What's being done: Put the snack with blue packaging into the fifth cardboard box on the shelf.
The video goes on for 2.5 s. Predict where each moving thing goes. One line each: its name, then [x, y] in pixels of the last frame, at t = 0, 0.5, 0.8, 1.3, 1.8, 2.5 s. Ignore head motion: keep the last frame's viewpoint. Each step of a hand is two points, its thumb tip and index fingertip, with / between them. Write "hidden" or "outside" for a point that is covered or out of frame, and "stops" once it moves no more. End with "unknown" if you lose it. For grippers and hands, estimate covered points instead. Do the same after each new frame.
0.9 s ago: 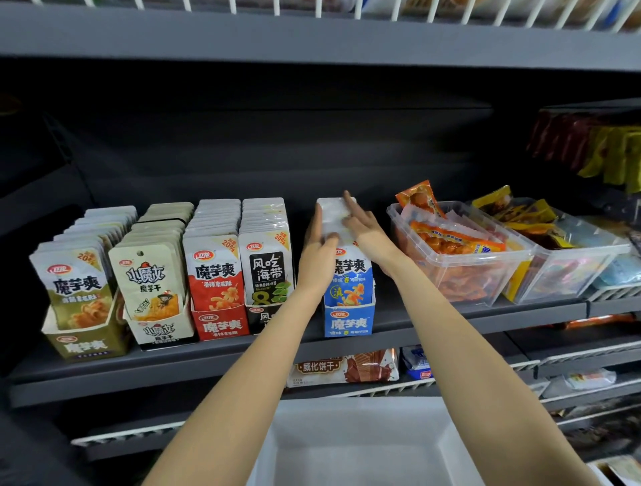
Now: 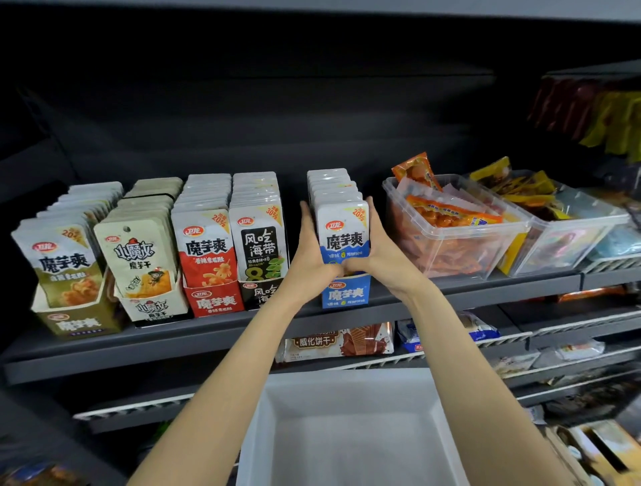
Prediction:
stack of blue and white snack packets: [340, 222] [340, 222] [341, 224] [339, 223] [324, 223] [310, 223]
blue cardboard display box: [346, 292] [346, 292] [346, 292] [346, 292] [330, 288] [315, 290]
left hand: [347, 264]/[306, 199] [345, 250]/[307, 197] [347, 192]/[313, 171] [340, 211]/[306, 187] [307, 281]/[305, 243] [288, 264]/[286, 254]
right hand: [341, 267]/[363, 202] [334, 272]/[359, 204] [335, 241]/[361, 190] [340, 257]/[344, 216] [331, 266]/[337, 215] [322, 246]/[338, 200]

